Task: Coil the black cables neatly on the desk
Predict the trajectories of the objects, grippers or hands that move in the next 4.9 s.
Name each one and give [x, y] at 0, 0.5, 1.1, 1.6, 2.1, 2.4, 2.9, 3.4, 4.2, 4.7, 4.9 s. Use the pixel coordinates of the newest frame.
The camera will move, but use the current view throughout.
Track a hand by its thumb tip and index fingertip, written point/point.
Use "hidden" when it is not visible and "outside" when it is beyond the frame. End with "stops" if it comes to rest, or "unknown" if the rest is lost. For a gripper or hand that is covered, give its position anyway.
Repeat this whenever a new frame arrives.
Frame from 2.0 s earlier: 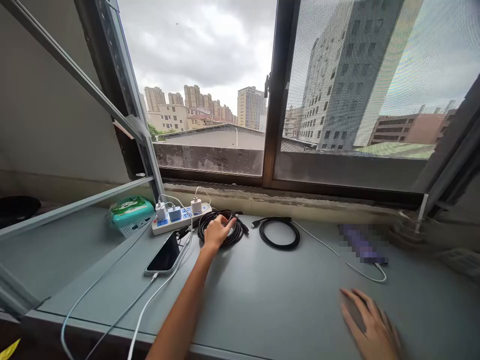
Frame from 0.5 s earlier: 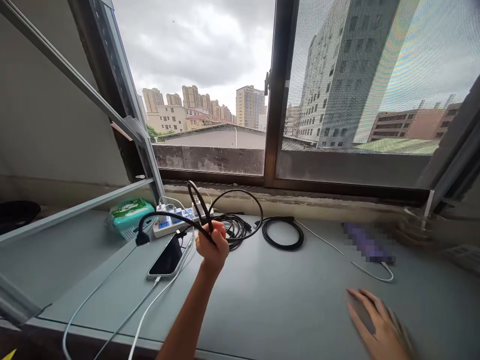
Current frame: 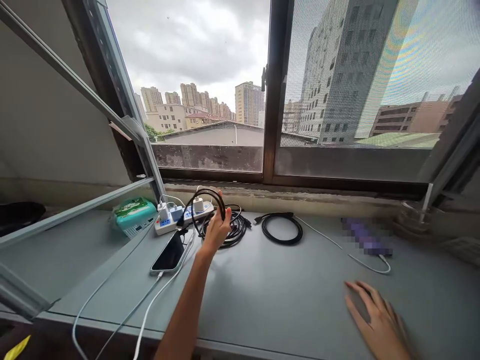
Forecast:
thick black HDMI cable: [210, 210] [190, 211] [164, 132] [279, 246] [277, 280] stops
left hand: [233, 210]/[226, 197] [208, 201]/[187, 188] [213, 91]/[183, 81] [301, 279]/[293, 277] [283, 298]/[277, 278] [246, 227]/[232, 221] [234, 221]/[233, 222] [245, 222]/[240, 213] [275, 247]/[273, 241] [248, 231]/[240, 226] [244, 228]/[239, 223]

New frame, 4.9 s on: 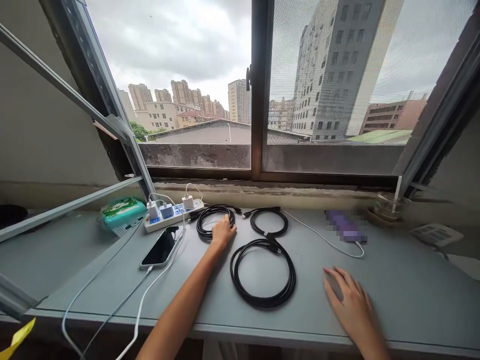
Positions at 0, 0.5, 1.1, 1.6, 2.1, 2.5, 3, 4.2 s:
thick black HDMI cable: [263, 272] [263, 272] [263, 272] [263, 237] [268, 196] [262, 186] [261, 183] [249, 176]
left hand: [233, 225]/[229, 220] [232, 226]/[232, 225] [290, 327]/[276, 299] [270, 207]/[266, 220] [270, 157]/[275, 168] [258, 158]/[264, 167] [253, 152]/[255, 169] [201, 149]/[208, 158]
right hand: [327, 281]/[324, 271] [328, 281]/[325, 272] [326, 280]/[324, 270] [309, 258]/[297, 250] [263, 178]/[263, 173] [277, 171]/[277, 176] [277, 170]/[273, 155] [305, 159]/[298, 166]

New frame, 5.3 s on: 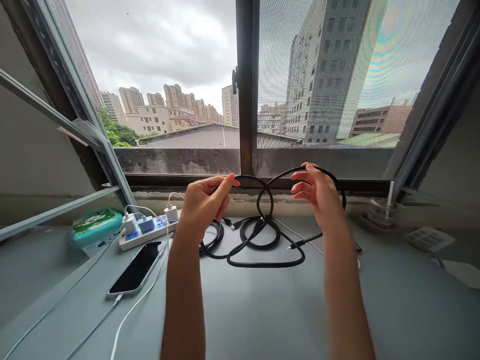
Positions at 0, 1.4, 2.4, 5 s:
thick black HDMI cable: [264, 215] [242, 197] [241, 195] [244, 197]
left hand: [238, 177]/[241, 188] [190, 159]/[197, 166] [180, 161]/[188, 171] [239, 157]/[229, 195]
right hand: [306, 164]/[301, 168] [297, 173]/[291, 180] [294, 175]/[289, 181] unknown

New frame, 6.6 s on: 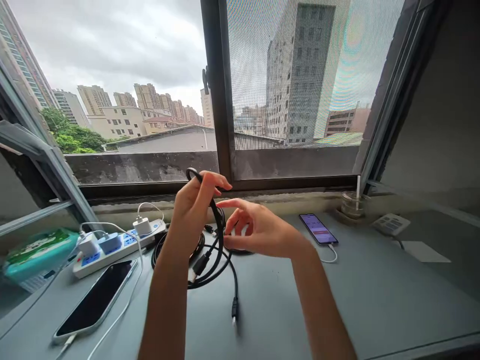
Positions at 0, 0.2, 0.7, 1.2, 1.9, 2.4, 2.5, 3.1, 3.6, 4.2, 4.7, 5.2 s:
thick black HDMI cable: [211, 240] [214, 249] [273, 243] [237, 221] [230, 226] [225, 217] [228, 214] [246, 207] [259, 217] [255, 228] [310, 202] [290, 218]
left hand: [213, 175]/[227, 190] [216, 175]/[231, 196] [259, 233]/[263, 247] [203, 166]/[215, 180] [220, 176]/[231, 180] [225, 171]/[234, 189] [227, 170]/[238, 191] [141, 167]/[163, 182] [159, 173]/[172, 181] [215, 173]/[231, 212] [257, 200]/[238, 222] [235, 171]/[232, 202]
right hand: [222, 251]/[215, 215] [216, 285]/[211, 264] [273, 169]/[269, 177] [217, 277]/[219, 262] [259, 176]/[252, 178] [252, 183]/[253, 195] [234, 197]/[236, 209] [332, 172]/[326, 171] [350, 169]/[346, 168] [285, 169]/[285, 171] [380, 171]/[379, 150] [330, 175]/[337, 169]

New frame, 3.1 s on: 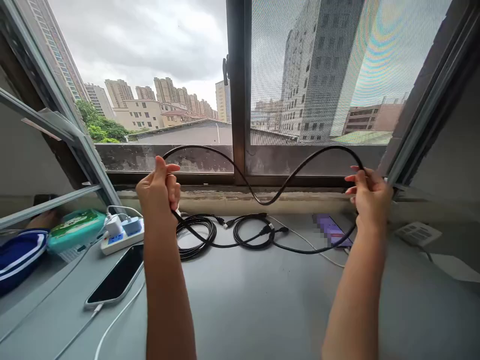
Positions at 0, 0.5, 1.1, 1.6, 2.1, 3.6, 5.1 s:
thick black HDMI cable: [261, 200] [275, 211] [274, 223] [338, 199] [312, 215] [310, 170] [311, 197]
left hand: [161, 153]/[181, 170] [178, 160]/[190, 169] [239, 161]/[250, 204] [277, 193]/[255, 215] [254, 162]/[249, 194] [285, 181]/[297, 206] [272, 171]/[269, 192]
right hand: [356, 169]/[349, 169] [380, 168]/[373, 166] [310, 162]/[309, 164] [430, 168]/[432, 144] [361, 171]/[369, 166] [393, 148]/[380, 143] [345, 163]/[335, 200]

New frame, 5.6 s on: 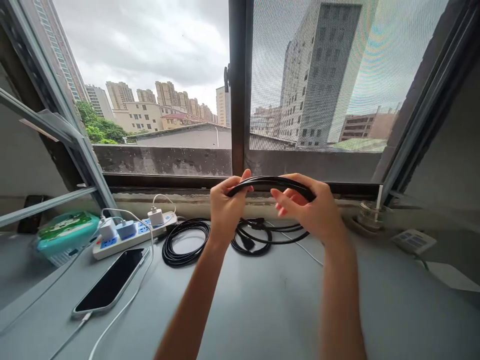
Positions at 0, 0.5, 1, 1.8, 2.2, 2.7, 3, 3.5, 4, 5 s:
thick black HDMI cable: [271, 210] [290, 197] [272, 167] [251, 185] [257, 191] [262, 204] [266, 207] [253, 212] [256, 214] [264, 218]
left hand: [250, 174]/[247, 193] [275, 199]/[269, 221] unknown
right hand: [279, 192]/[277, 181] [297, 180]/[297, 160] [285, 178]/[288, 163] [265, 179]/[273, 158] [274, 173]/[275, 164] [271, 176]/[267, 172] [270, 180]/[272, 176] [255, 185]/[256, 173] [255, 188]/[263, 193] [258, 191]/[260, 183]

